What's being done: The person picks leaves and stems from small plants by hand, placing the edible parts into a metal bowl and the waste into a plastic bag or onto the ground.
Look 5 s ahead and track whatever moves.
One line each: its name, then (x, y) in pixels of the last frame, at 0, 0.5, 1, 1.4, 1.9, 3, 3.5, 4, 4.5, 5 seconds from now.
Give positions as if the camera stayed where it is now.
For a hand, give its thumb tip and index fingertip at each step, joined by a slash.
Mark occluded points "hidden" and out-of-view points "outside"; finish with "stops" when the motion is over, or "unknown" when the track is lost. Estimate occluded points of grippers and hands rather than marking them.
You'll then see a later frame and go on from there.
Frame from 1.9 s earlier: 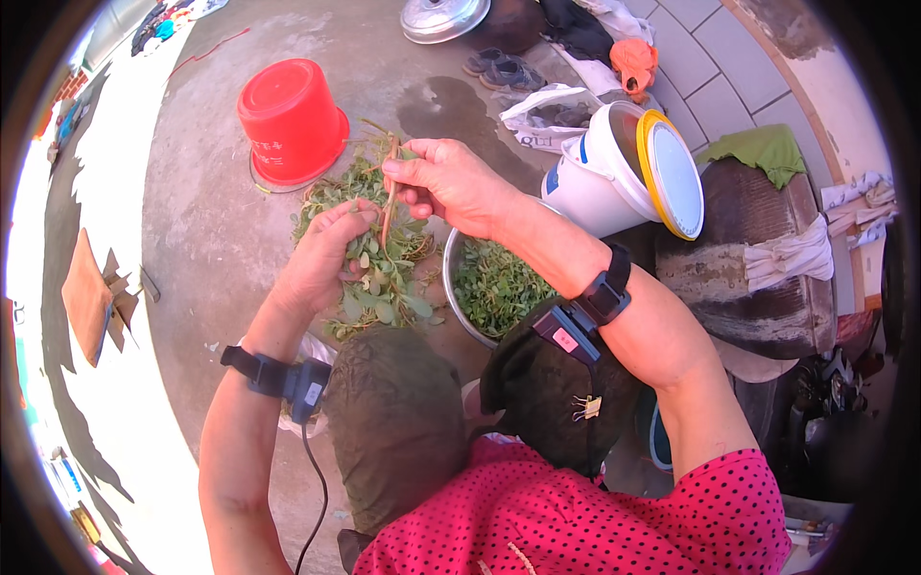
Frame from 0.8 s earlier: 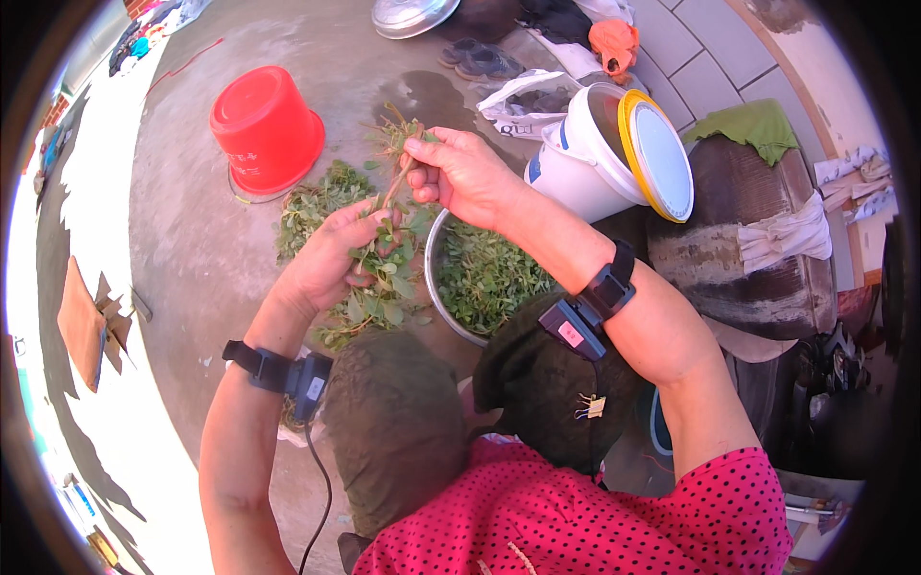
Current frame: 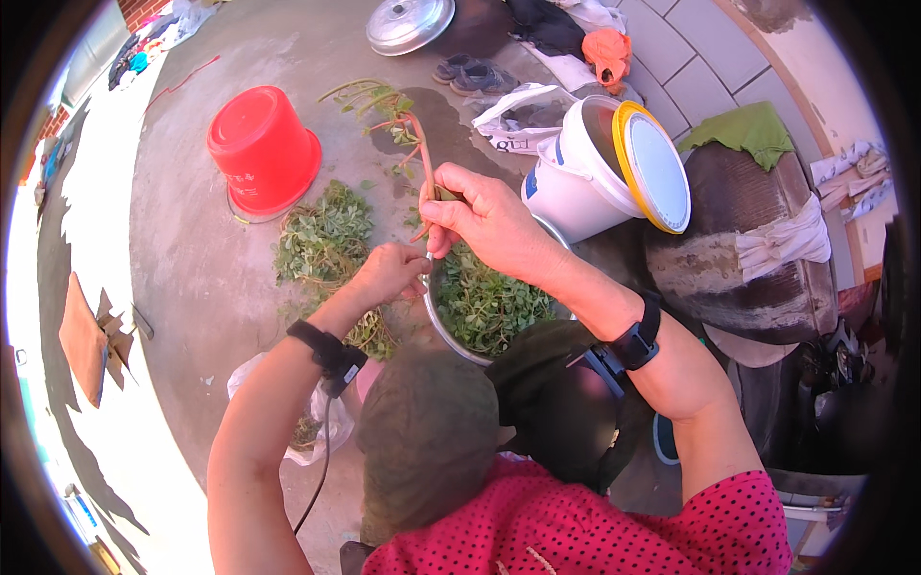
leafy plant with a long reddish stem: (414, 129) (279, 385) (290, 404) hidden hidden hidden hidden hidden hidden hidden
large branching plant with reddish stems: hidden hidden hidden (362, 322) (332, 313) (343, 282) (380, 270) (389, 276) (423, 249) (483, 227)
translucent white plastic bag: (298, 413) (281, 416) (277, 395) (280, 396) (277, 381) stops
left hand: (427, 262)/(426, 270) (258, 431)/(238, 429) (281, 418)/(270, 402) (285, 417)/(281, 400) (285, 358)/(278, 338) (285, 213)/(311, 234) (314, 213)/(341, 204) (353, 249)/(356, 266) (303, 203)/(304, 214) (463, 189)/(480, 197)
right hand: (426, 207)/(430, 211) (336, 397)/(331, 388) (326, 425)/(316, 424) (376, 313)/(387, 305) (326, 290)/(329, 286) (353, 222)/(335, 216) (375, 217)/(363, 220) (369, 224)/(372, 225) (421, 186)/(419, 201) (489, 166)/(483, 182)

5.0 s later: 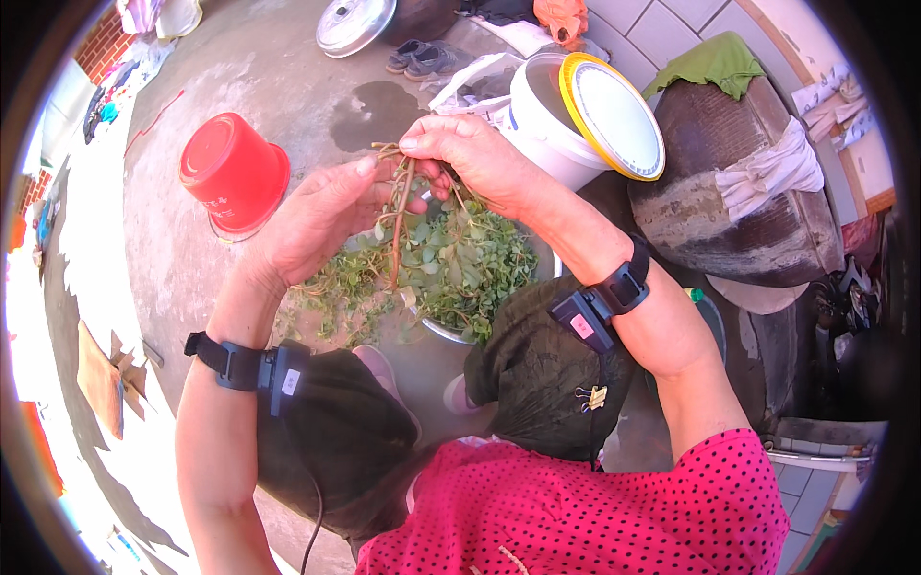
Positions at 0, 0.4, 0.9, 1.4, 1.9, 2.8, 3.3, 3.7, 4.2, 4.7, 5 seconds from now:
large branching plant with reddish stems: (410, 204) (361, 200) (335, 208) (328, 208) (334, 184) (337, 155) (342, 151) (418, 74) (375, 133) (324, 167) (320, 163)
left hand: (377, 171)/(405, 175) (298, 183)/(305, 201) (303, 206)/(321, 213) (306, 197)/(331, 197) (293, 197)/(309, 209) (281, 203)/(304, 208) (295, 180)/(302, 194) (415, 217)/(419, 220) (357, 134)/(375, 138) (281, 183)/(287, 193) (280, 193)/(303, 206)
right hand: (403, 143)/(403, 160) (359, 156)/(366, 170) (342, 143)/(352, 158) (344, 133)/(349, 150) (347, 118)/(348, 138) (362, 100)/(360, 114) (354, 121)/(357, 123) (462, 39)/(444, 53) (390, 101)/(374, 111) (321, 165)/(334, 179) (316, 154)/(329, 163)

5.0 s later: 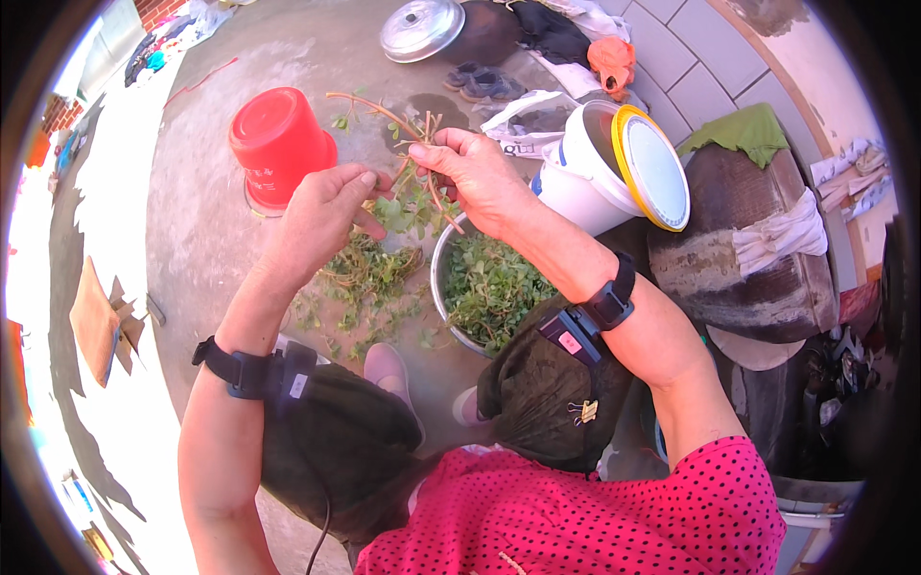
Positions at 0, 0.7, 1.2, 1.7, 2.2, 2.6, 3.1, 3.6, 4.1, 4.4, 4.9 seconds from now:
large branching plant with reddish stems: (413, 155) (405, 157) (418, 159) (418, 163) (433, 150) (443, 139) (470, 127) (519, 137) (302, 208) (243, 333) hidden
short leafy plant sprig: hidden hidden hidden hidden hidden hidden hidden hidden hidden (457, 314) (459, 243)
left hand: (371, 172)/(385, 190) (397, 193)/(403, 209) (365, 162)/(369, 187) (399, 185)/(426, 208) (416, 189)/(426, 205) (398, 202)/(404, 215) (394, 202)/(400, 214) (455, 300)/(440, 282) (295, 184)/(318, 179) (249, 326)/(255, 318) (258, 391)/(272, 369)
right hand: (411, 146)/(418, 157) (404, 155)/(404, 159) (438, 121)/(427, 138) (435, 127)/(424, 143) (449, 111)/(439, 129) (452, 110)/(444, 124) (482, 109)/(474, 119) (529, 128)/(514, 138) (381, 228)/(375, 223) (463, 321)/(453, 305) (486, 247)/(492, 242)

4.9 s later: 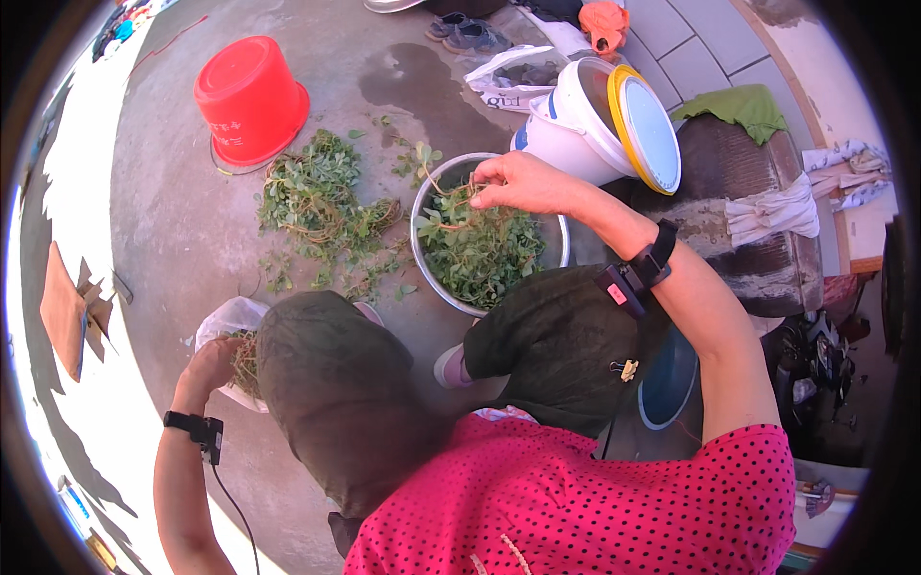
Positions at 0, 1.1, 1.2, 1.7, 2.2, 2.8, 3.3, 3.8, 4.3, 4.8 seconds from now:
short leafy plant sprig: (449, 194) (465, 135) (467, 142) (463, 144) (465, 142) (483, 147) (501, 123) (537, 111) (558, 93) (249, 283)
left hand: (231, 362)/(244, 336) (479, 146)/(470, 151) (473, 142)/(468, 151) (426, 120)/(438, 131) (470, 138)/(486, 154) (491, 143)/(488, 166) (460, 163)/(459, 171) (520, 145)/(523, 163) (499, 155)/(487, 151) (244, 275)/(253, 276)
right hand: (480, 199)/(484, 195) (479, 117)/(466, 126) (478, 109)/(468, 119) (482, 115)/(481, 127) (486, 107)/(475, 100) (498, 103)/(497, 107) (528, 98)/(527, 102) (545, 98)/(539, 103) (572, 82)/(564, 84) (358, 237)/(352, 224)

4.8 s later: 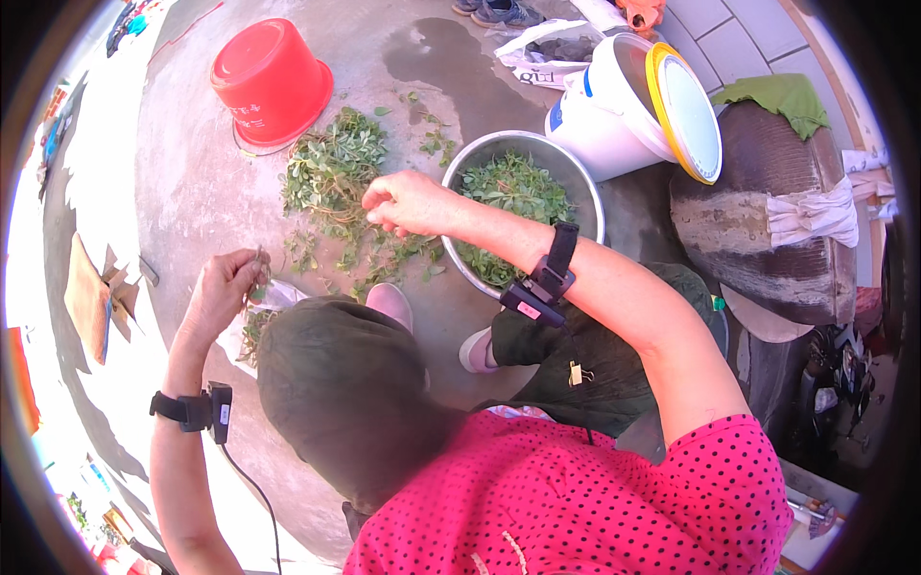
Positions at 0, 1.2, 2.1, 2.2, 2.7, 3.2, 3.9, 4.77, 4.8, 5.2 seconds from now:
thin sprig with a few leaves: hidden hidden (336, 208) (344, 202) (367, 185) (439, 176) hidden hidden hidden hidden
leafy plant with pale forked stems: hidden hidden hidden hidden hidden hidden hidden (321, 169) (321, 168) (343, 193)
left hand: (255, 270)/(264, 269) (379, 214)/(390, 209) (339, 213)/(348, 208) (339, 201)/(348, 196) (372, 192)/(387, 176) (459, 196)/(463, 197) (296, 326)/(301, 325) (314, 214)/(311, 195) (300, 209)/(295, 186) (327, 209)/(322, 201)
right hand: (368, 225)/(363, 211) (395, 210)/(396, 207) (477, 203)/(472, 193) (455, 200)/(446, 187) (416, 205)/(421, 207) (495, 275)/(500, 282) (380, 274)/(377, 263) (335, 170)/(344, 164) (338, 169)/(347, 164) (347, 191)/(361, 197)

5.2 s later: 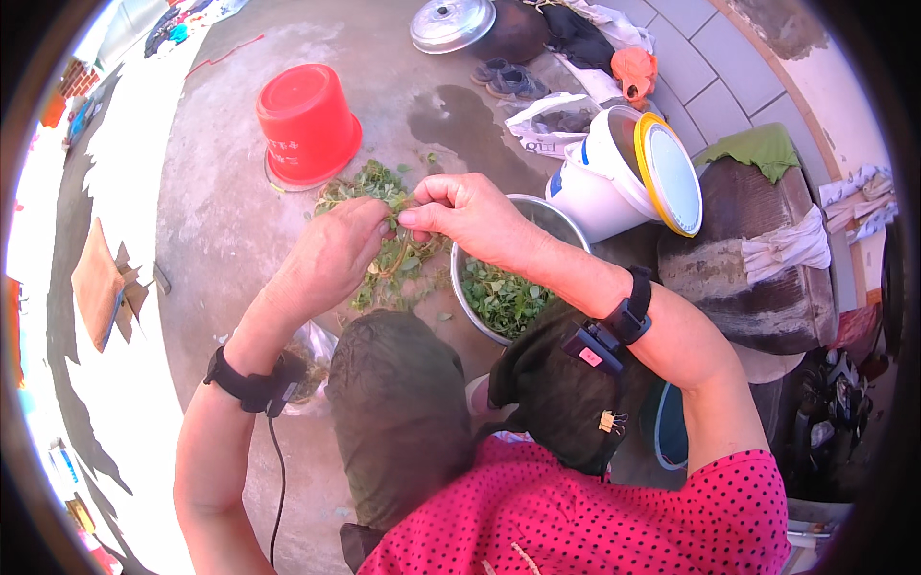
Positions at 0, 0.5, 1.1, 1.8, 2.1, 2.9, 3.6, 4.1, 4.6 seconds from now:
leafy plant with pale forked stems: (399, 220) (427, 196) (445, 191) (500, 167) (525, 173) (549, 129) (351, 307) hidden hidden
left hand: (384, 229)/(379, 224) (408, 199)/(417, 223) (427, 179)/(441, 180) (463, 165)/(469, 166) (518, 176)/(524, 183) (520, 205)/(528, 210) (328, 398)/(329, 384) (343, 358)/(343, 356) (342, 259)/(349, 250)
right hand: (404, 218)/(411, 226) (439, 164)/(440, 181) (451, 154)/(448, 164) (509, 150)/(508, 156) (533, 151)/(530, 156) (555, 134)/(551, 130) (348, 308)/(347, 296) (399, 235)/(405, 223) (371, 273)/(367, 269)

